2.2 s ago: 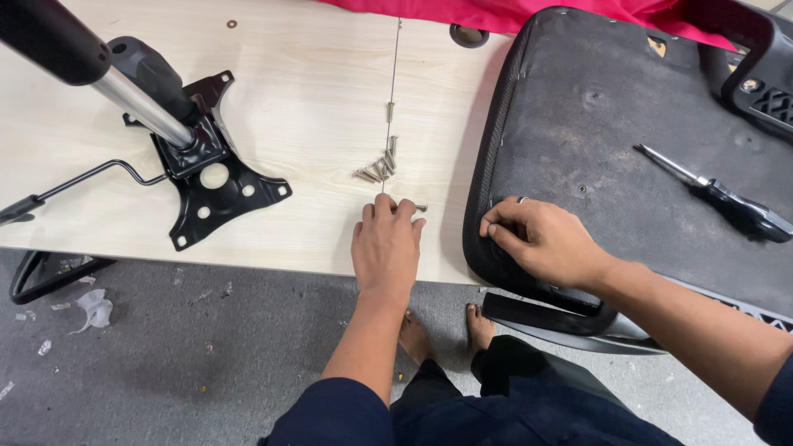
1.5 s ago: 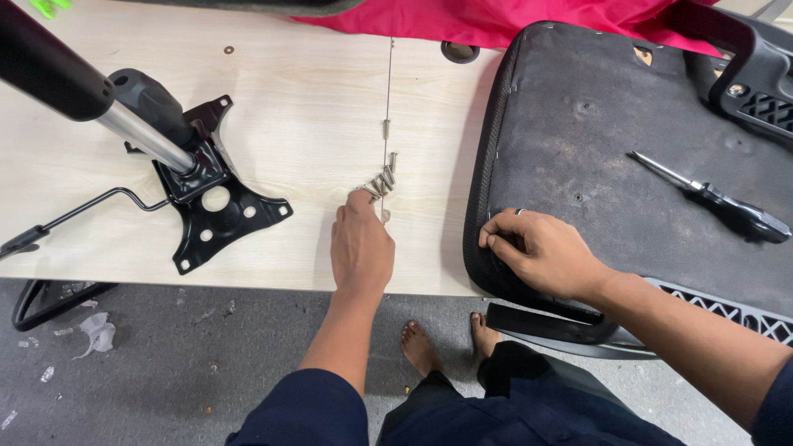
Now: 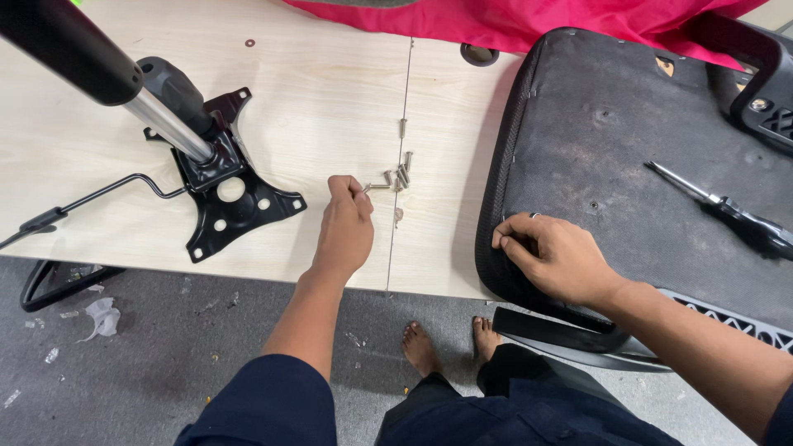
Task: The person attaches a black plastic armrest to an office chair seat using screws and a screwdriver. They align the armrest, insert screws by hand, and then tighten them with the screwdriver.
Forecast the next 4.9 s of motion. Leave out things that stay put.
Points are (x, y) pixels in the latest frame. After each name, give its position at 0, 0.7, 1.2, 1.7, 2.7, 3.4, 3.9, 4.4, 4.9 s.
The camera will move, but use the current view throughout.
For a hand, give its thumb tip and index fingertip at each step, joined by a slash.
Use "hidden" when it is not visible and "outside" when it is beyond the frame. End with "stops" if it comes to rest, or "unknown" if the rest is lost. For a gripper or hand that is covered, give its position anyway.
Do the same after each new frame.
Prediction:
black plastic armrest: (650, 327) (650, 327) (650, 327) (683, 362) (676, 362) (675, 350) (682, 355) (659, 342) (676, 353)
silver screw: hidden hidden hidden hidden hidden (655, 290) (624, 308) (625, 290) (613, 284)
left hand: (359, 194)/(360, 194) (378, 200)/(371, 186) (351, 218)/(362, 239) (482, 233)/(486, 272) (617, 300)/(626, 326) (614, 302)/(626, 303) (604, 317)/(584, 316) (588, 317)/(563, 337) (605, 315)/(572, 326)
right hand: (502, 243)/(501, 247) (505, 246)/(501, 246) (503, 243)/(499, 248) (564, 267)/(547, 273) (625, 323)/(607, 295) (662, 303)/(639, 290) (641, 314)/(621, 303) (642, 294)/(618, 280) (631, 293)/(607, 279)

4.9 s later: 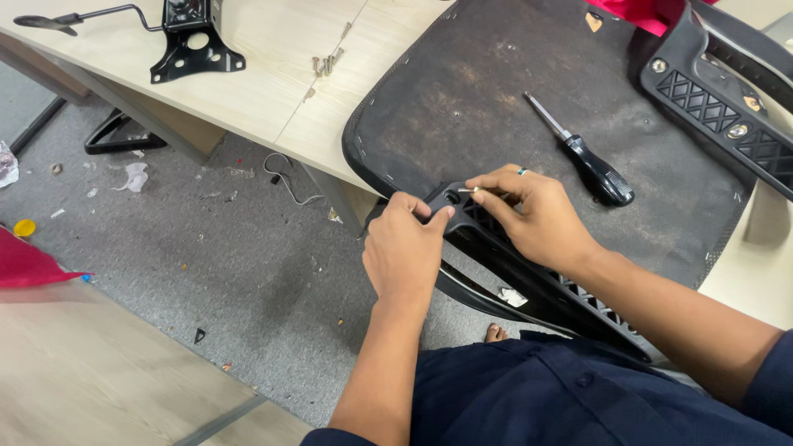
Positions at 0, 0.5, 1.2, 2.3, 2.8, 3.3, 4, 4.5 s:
silver screw: (468, 190) (450, 199) stops
left hand: (450, 213)/(426, 221) (461, 217)/(437, 195) stops
right hand: (478, 199)/(468, 187) (464, 207)/(450, 194) (463, 207)/(452, 195) (462, 205)/(457, 198) (460, 207)/(460, 200) (459, 207)/(460, 200) (464, 209)/(458, 188) (467, 209)/(455, 183)

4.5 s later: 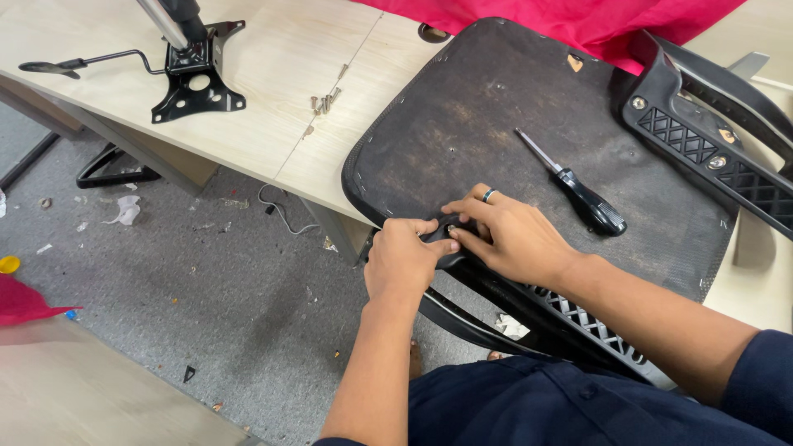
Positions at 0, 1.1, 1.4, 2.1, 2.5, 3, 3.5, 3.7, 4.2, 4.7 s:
left hand: (458, 247)/(434, 225) (459, 248)/(434, 226) (458, 248)/(436, 227) (459, 247)/(433, 221) (456, 248)/(431, 227) (448, 245)/(432, 227) (412, 213)/(423, 212) (415, 211)/(430, 209) (414, 221)/(423, 209) (423, 222)/(426, 206)
right hand: (462, 237)/(450, 212) (457, 235)/(458, 223) (456, 238)/(450, 229) (457, 236)/(455, 217) (455, 237)/(450, 219) (455, 242)/(449, 233) (457, 239)/(457, 230) (455, 240)/(452, 225) (456, 240)/(453, 228) (472, 232)/(465, 207)

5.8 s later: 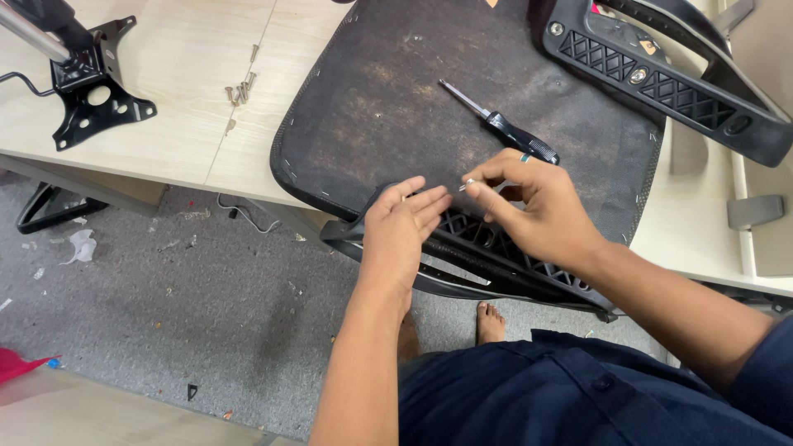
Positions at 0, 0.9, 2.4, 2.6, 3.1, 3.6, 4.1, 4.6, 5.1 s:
silver screw: (465, 186) (487, 230) (482, 235) stops
left hand: (407, 204)/(422, 179) (472, 242)/(460, 199) (476, 244)/(464, 201) (477, 245)/(460, 204) (476, 251)/(456, 210) (473, 252)/(456, 211) stops
right hand: (470, 190)/(465, 183) (494, 236)/(481, 229) (491, 242)/(482, 231) (488, 248)/(486, 233) stops

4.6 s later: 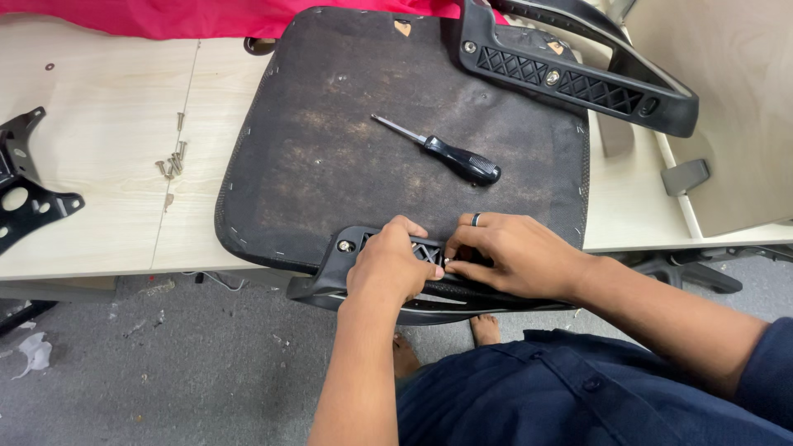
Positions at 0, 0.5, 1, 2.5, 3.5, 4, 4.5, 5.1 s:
left hand: (442, 277)/(419, 238) (442, 278)/(418, 237) (443, 276)/(421, 240) (436, 253)/(421, 235) stops

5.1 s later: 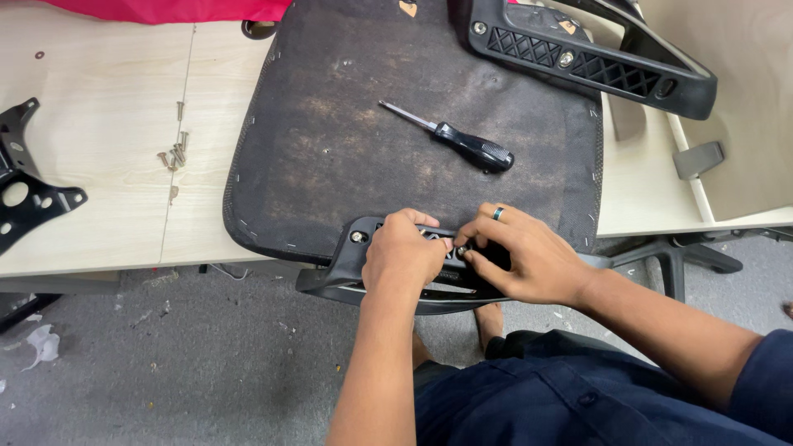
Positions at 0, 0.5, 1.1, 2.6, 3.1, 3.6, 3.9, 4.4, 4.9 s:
black plastic armrest: (451, 268) (451, 266) (451, 265) (452, 261) (449, 259) (452, 263) (452, 263) (452, 263) (437, 260)
silver screw: hidden hidden hidden hidden hidden (442, 248) (483, 228) (537, 239) (540, 260)
left hand: (451, 244)/(432, 226) (451, 246)/(432, 226) (450, 245)/(433, 227) (447, 239)/(427, 219) (447, 231)/(415, 212) (426, 231)/(424, 211) (462, 216)/(471, 210) (484, 204)/(486, 212) (518, 247)/(489, 222)
right hand: (469, 259)/(461, 244) (464, 260)/(469, 247) (465, 259)/(466, 246) (464, 254)/(464, 240) (465, 255)/(466, 242) (479, 230)/(473, 220) (498, 255)/(487, 222) (548, 239)/(540, 224) (553, 263)/(545, 249)

